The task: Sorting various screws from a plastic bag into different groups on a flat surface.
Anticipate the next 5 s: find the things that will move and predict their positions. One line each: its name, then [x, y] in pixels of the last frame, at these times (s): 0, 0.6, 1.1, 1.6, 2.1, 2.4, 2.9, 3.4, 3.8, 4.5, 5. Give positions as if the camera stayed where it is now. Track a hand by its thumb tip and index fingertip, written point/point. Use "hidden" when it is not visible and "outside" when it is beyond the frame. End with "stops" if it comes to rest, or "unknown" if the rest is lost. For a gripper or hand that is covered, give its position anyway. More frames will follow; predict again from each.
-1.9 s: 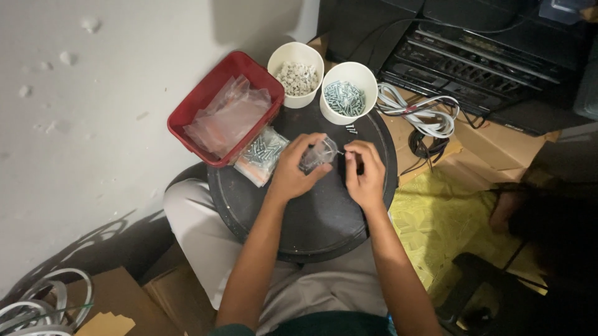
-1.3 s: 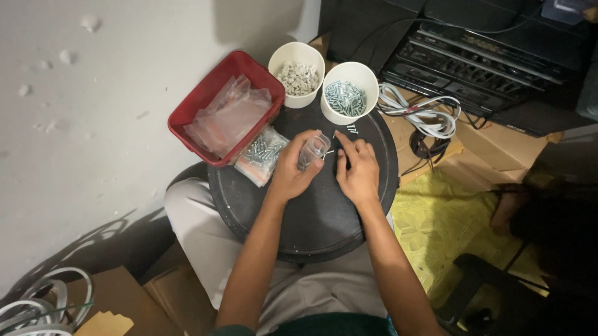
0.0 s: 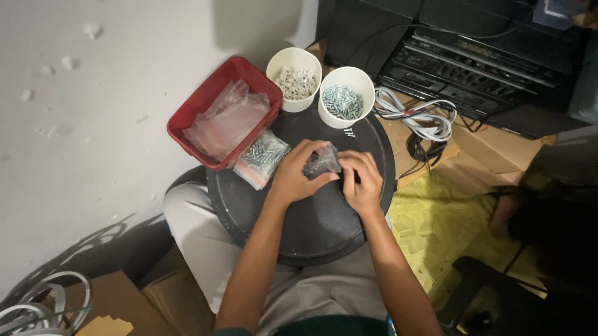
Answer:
small clear zip bag: [322, 161] [310, 152] [320, 158] [304, 148] [302, 146] [318, 156] [307, 151] [311, 151] [318, 156] [305, 150] [312, 153]
left hand: [336, 175]/[327, 143] [318, 159]/[314, 135] [334, 171]/[325, 142] [306, 152]/[309, 131] [305, 152]/[305, 130] [332, 166]/[322, 138] [307, 155]/[310, 136] [320, 157]/[314, 136] [331, 166]/[324, 139] [303, 154]/[310, 134] [326, 160]/[315, 137]
right hand: [344, 161]/[339, 159] [329, 161]/[332, 162] [349, 159]/[344, 157] [325, 176]/[332, 176] [326, 173]/[330, 172] [348, 159]/[348, 158] [338, 163]/[338, 154] [332, 162]/[331, 163] [354, 157]/[348, 153] [328, 160]/[332, 158] [333, 158]/[335, 154]

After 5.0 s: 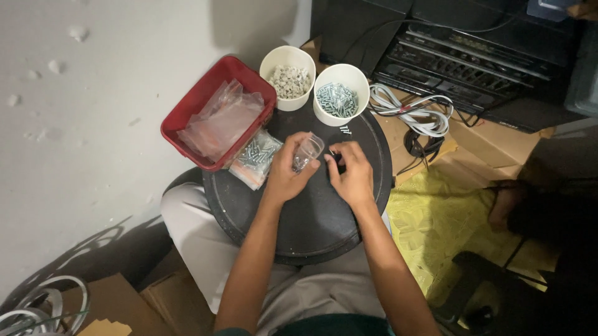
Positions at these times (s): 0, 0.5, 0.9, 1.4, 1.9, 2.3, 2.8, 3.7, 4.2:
small clear zip bag: [307, 152] [315, 157] [304, 149] [301, 149] [316, 155] [314, 157] [324, 148] [324, 159] [319, 167]
left hand: [321, 159]/[310, 136] [332, 171]/[319, 140] [311, 156]/[307, 135] [303, 150]/[303, 132] [333, 170]/[319, 139] [331, 172]/[316, 138] [316, 159]/[315, 131] [318, 165]/[318, 140] [315, 154]/[314, 153]
right hand: [329, 156]/[331, 152] [345, 152]/[346, 153] [328, 163]/[326, 152] [326, 163]/[325, 163] [346, 155]/[344, 155] [340, 159]/[336, 157] [332, 151]/[327, 152] [337, 152]/[336, 149] [333, 155]/[330, 154]

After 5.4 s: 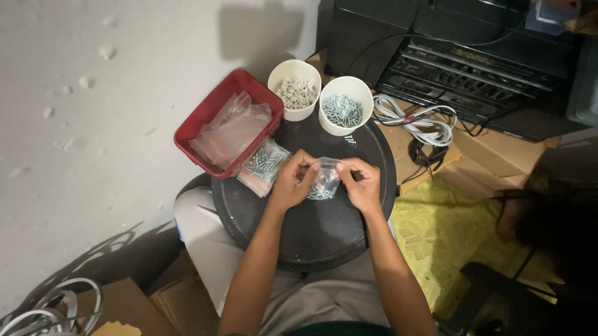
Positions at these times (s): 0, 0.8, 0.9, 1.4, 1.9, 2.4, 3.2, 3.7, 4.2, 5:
small clear zip bag: [325, 178] [325, 182] [325, 182] [327, 185] [327, 177] [328, 178] [319, 167] [276, 166] [267, 168] [277, 154]
left hand: [318, 164]/[318, 168] [320, 165]/[320, 166] [321, 166]/[320, 167] [328, 172]/[325, 172] [325, 168]/[323, 165] [324, 167]/[324, 167] [293, 163]/[297, 161] [268, 183]/[245, 169] [264, 188]/[255, 178] [296, 171]/[290, 148]
right hand: [336, 165]/[335, 165] [329, 170]/[332, 165] [329, 169]/[332, 166] [330, 174]/[333, 171] [335, 166]/[336, 166] [335, 166]/[334, 167] [317, 181]/[319, 166] [293, 163]/[297, 157] [281, 153]/[280, 146] [356, 146]/[355, 146]

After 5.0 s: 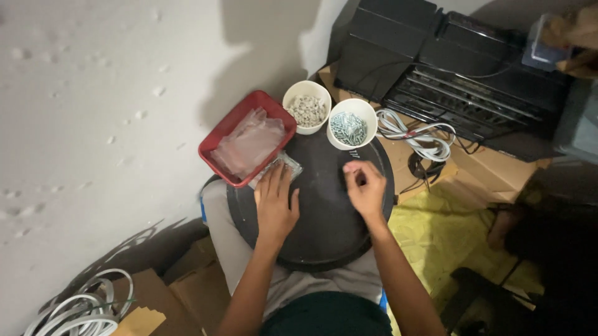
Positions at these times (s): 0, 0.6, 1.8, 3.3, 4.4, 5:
handful of silver screws: hidden hidden [347, 123] [344, 164] stops
left hand: [295, 188]/[289, 168] [318, 190]/[314, 170] [314, 188]/[314, 175] [314, 189]/[319, 180] [307, 187]/[311, 176] [305, 186]/[307, 173]
right hand: [348, 167]/[347, 167] [336, 136]/[325, 126] [338, 131]/[333, 125] [358, 170]/[358, 164] [345, 195]/[344, 191] [363, 190]/[360, 184]

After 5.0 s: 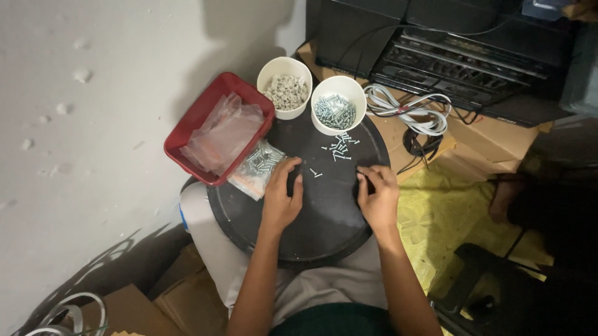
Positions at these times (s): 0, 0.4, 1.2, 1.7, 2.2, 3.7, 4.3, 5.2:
right hand: [363, 174]/[359, 168] [350, 166]/[349, 163] [314, 180]/[313, 150] [308, 169]/[305, 160] [341, 159]/[342, 154] [325, 153]/[325, 147] [314, 165]/[306, 162] [324, 177]/[322, 173]

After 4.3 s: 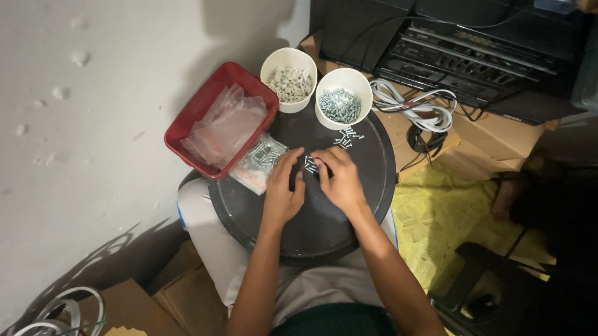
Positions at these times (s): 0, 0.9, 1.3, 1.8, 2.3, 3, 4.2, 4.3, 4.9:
left hand: [297, 172]/[302, 148] [301, 174]/[310, 148] [302, 176]/[311, 148] [308, 180]/[312, 149] stops
right hand: [318, 159]/[310, 156] [328, 172]/[326, 167] [324, 178]/[321, 168] [343, 152]/[345, 147] [341, 154]/[348, 149] [319, 161]/[315, 155] [321, 169]/[313, 167] [320, 168]/[310, 168] [343, 154]/[343, 149]

